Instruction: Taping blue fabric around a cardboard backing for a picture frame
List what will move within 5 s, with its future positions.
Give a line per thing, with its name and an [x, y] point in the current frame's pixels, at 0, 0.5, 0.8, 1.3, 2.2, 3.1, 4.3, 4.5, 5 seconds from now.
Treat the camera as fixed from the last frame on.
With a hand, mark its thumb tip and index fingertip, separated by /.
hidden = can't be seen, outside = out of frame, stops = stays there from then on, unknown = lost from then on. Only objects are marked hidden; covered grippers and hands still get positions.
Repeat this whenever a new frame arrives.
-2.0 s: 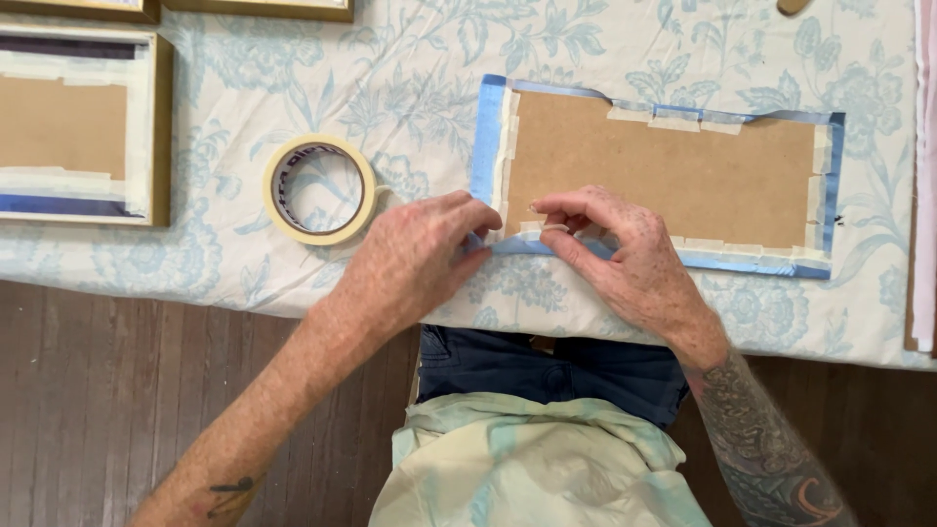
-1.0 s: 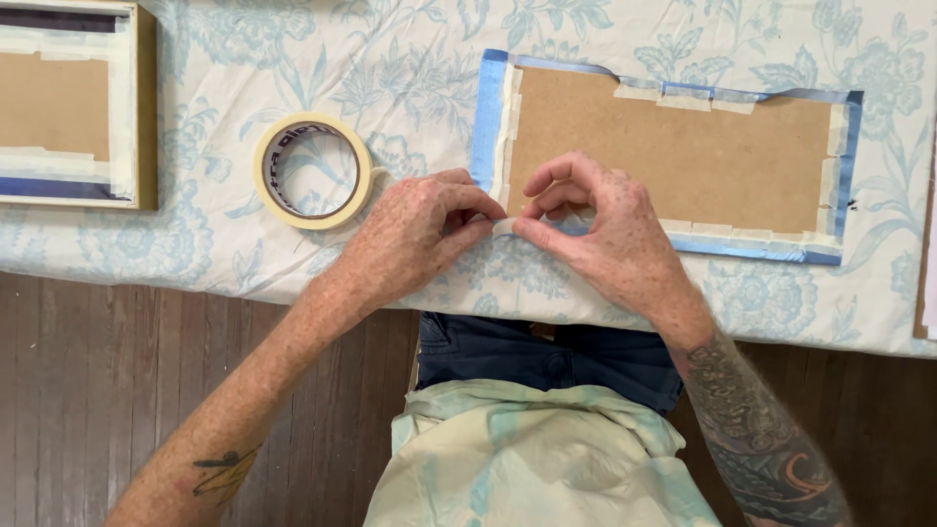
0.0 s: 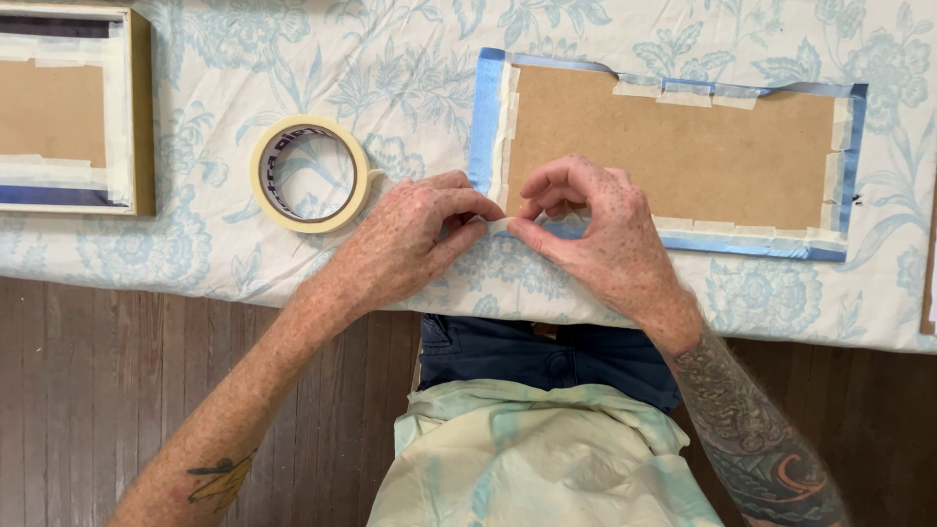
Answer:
small piece of masking tape: [499, 222] [499, 225] [504, 225] [504, 223] [509, 213] [511, 194] hidden hidden hidden
left hand: [487, 224]/[499, 222] [485, 245]/[493, 231] [492, 232]/[496, 231] [487, 234]/[494, 228] [497, 206]/[483, 207] [491, 194]/[475, 207] [497, 248]/[482, 225] [494, 249]/[496, 228] [494, 251]/[495, 231]
right hand: [512, 225]/[529, 200] [507, 227]/[525, 208] [511, 236]/[519, 209] [513, 238]/[516, 225] [513, 220]/[528, 217] [517, 202]/[535, 204] [556, 85]/[546, 84] [552, 67]/[547, 47] [564, 78]/[566, 77]

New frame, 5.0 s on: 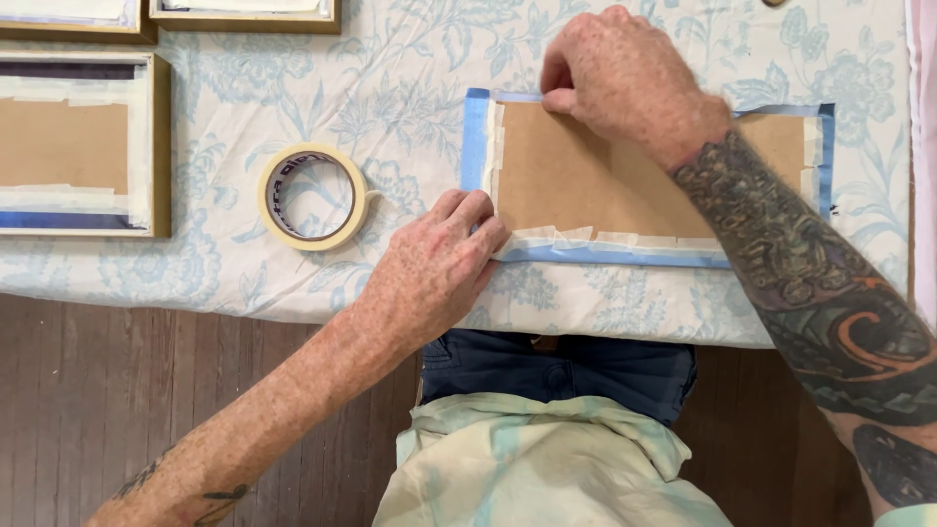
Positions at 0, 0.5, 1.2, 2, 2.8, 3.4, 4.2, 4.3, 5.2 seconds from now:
left hand: [491, 259]/[490, 240] [495, 264]/[489, 242] [495, 263]/[490, 244] [499, 269]/[497, 242] [503, 253]/[497, 244] [494, 236]/[489, 239] [477, 242]/[493, 238] [476, 246]/[494, 240] [495, 250]/[465, 208]
right hand: [553, 96]/[555, 96] [554, 93]/[560, 97] [526, 94]/[533, 87] [526, 90]/[537, 93] [538, 258]/[514, 217] [509, 244]/[529, 235] [504, 237]/[529, 234] [509, 234]/[530, 234] [518, 231]/[525, 214]

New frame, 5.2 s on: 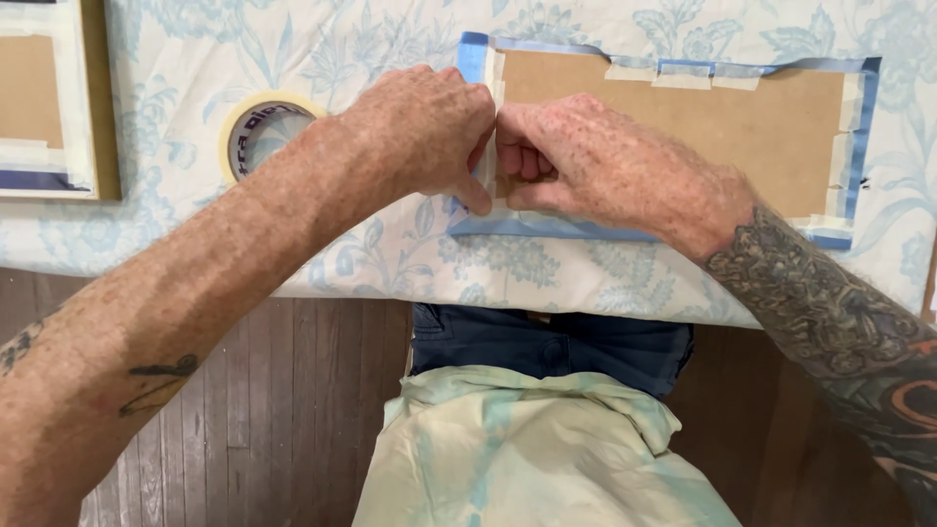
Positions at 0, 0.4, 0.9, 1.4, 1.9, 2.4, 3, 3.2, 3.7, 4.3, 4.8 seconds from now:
roll of cream masking tape: [278, 146] [278, 146] [278, 146] [278, 146] [274, 163] [295, 170] [271, 155] [263, 150] [316, 171] [292, 153] [292, 153]
small piece of masking tape: hidden hidden hidden hidden hidden hidden [342, 170] [390, 184] [505, 216] [497, 208] [478, 212]
left hand: [483, 217]/[450, 169] [475, 204]/[455, 174] [472, 189]/[469, 166] [339, 223]/[302, 139] [339, 186]/[347, 152] [361, 194]/[370, 166] [317, 152]/[324, 141] [341, 160]/[337, 146] [382, 206]/[379, 188] [450, 230]/[442, 207] [453, 223]/[448, 178]
right hand: [509, 197]/[518, 179] [535, 184]/[537, 188] [525, 203]/[531, 189] [374, 190]/[342, 120] [376, 195]/[355, 161] [369, 178]/[366, 164] [350, 193]/[356, 198] [479, 186]/[487, 159] [513, 224]/[512, 209] [506, 212]/[504, 207] [490, 213]/[489, 207]

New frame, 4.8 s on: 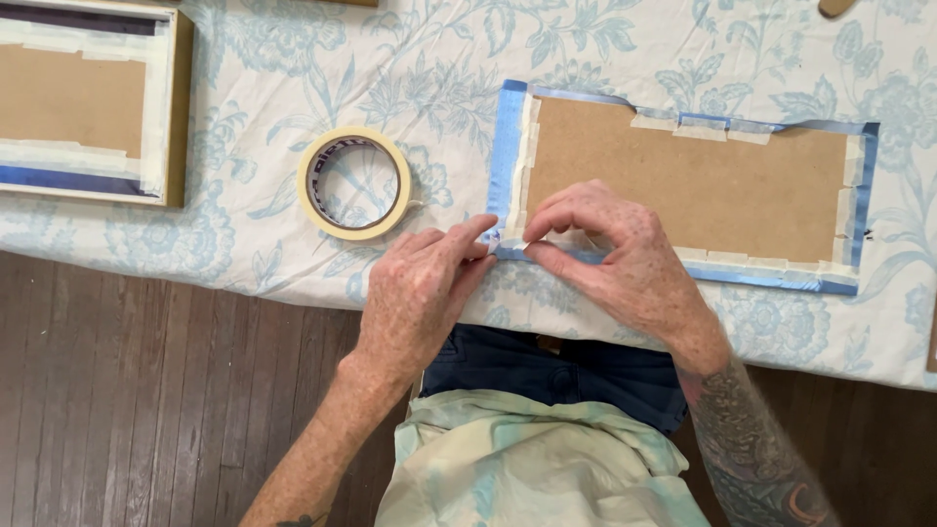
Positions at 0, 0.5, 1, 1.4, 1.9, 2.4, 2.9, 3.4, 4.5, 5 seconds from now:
small piece of masking tape: [518, 246] [510, 248] [520, 250] [504, 260] [494, 265] [493, 253] [490, 250] [490, 249] [495, 232] hidden
left hand: [490, 254]/[491, 214] [478, 250]/[479, 235] [492, 262]/[489, 237] [484, 252]/[493, 223] [477, 256]/[497, 222] [471, 252]/[495, 213] [492, 267]/[495, 209] [481, 258]/[485, 211] [487, 227]/[525, 196] [477, 221]/[532, 184]
right hand: [528, 248]/[529, 242] [519, 259]/[503, 227] [529, 252]/[534, 241] [512, 260]/[512, 255] [501, 265]/[519, 256] [499, 260]/[514, 249] [501, 253]/[503, 238] [495, 254]/[502, 246] [496, 241]/[512, 233] [501, 231]/[517, 227]

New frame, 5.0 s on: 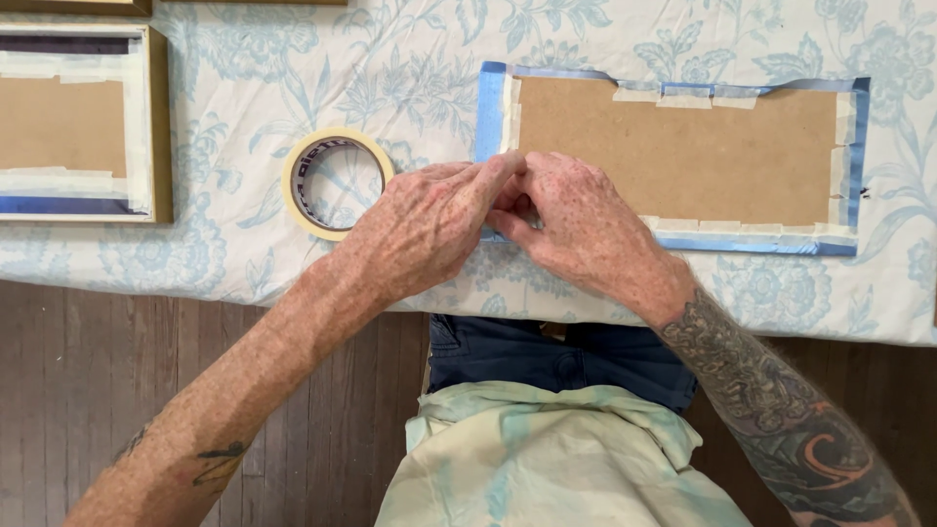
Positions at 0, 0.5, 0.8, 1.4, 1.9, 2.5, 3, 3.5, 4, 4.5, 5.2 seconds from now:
cardboard backing wrapped in blue fabric: [671, 160] [671, 160] [671, 160] [671, 160] [671, 160] [671, 160] [671, 160] [671, 160] [666, 161] [698, 129] outside
left hand: [464, 207]/[514, 163] [470, 201]/[517, 165] [467, 203]/[515, 160] [493, 255]/[487, 217] [515, 282]/[488, 222] [523, 294]/[494, 214] [533, 333]/[492, 221] [540, 334]/[493, 220] [477, 266]/[470, 226] [461, 210]/[436, 147] outside
right hand: [488, 215]/[505, 209] [493, 212]/[511, 213] [495, 212]/[516, 223] [494, 210]/[509, 221] [496, 217]/[512, 220] [516, 206]/[529, 199] [552, 243]/[513, 209] [569, 251]/[528, 208] [830, 260]/[877, 203] outside outside

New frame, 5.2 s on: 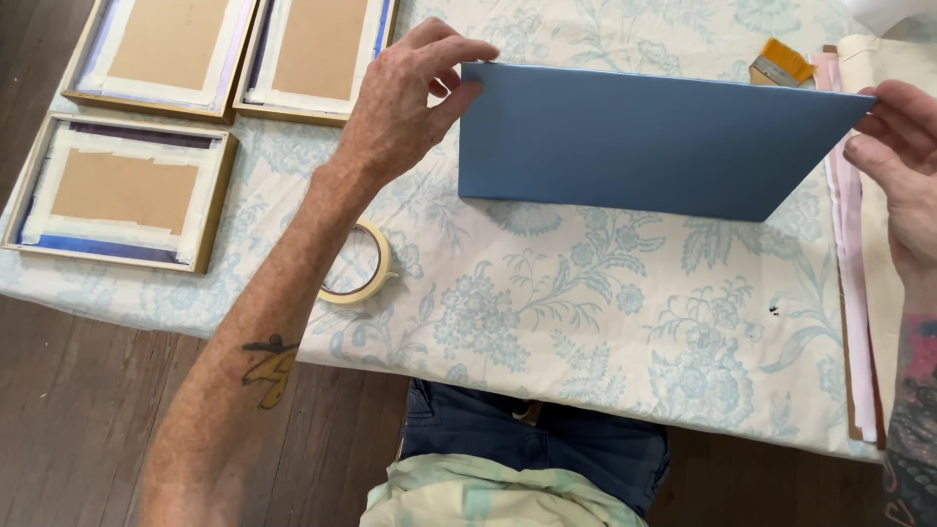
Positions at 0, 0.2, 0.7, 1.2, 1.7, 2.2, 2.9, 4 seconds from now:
cardboard backing wrapped in blue fabric: [637, 142] [639, 143] [640, 158] [595, 284] [595, 281] [595, 284] [550, 232] [552, 253]
left hand: [474, 77]/[494, 59] [471, 79]/[487, 70] [471, 97]/[483, 93] [436, 327]/[447, 313] [503, 395]/[511, 371] [601, 405]/[578, 356] [500, 202]/[519, 169] [358, 320]/[346, 258]
right hand: [855, 142]/[880, 85] [857, 146]/[882, 86] [858, 165]/[888, 118] [748, 393]/[748, 376] [814, 325]/[795, 301] [637, 226]/[622, 226] [610, 390]/[600, 333] [405, 304]/[403, 248]

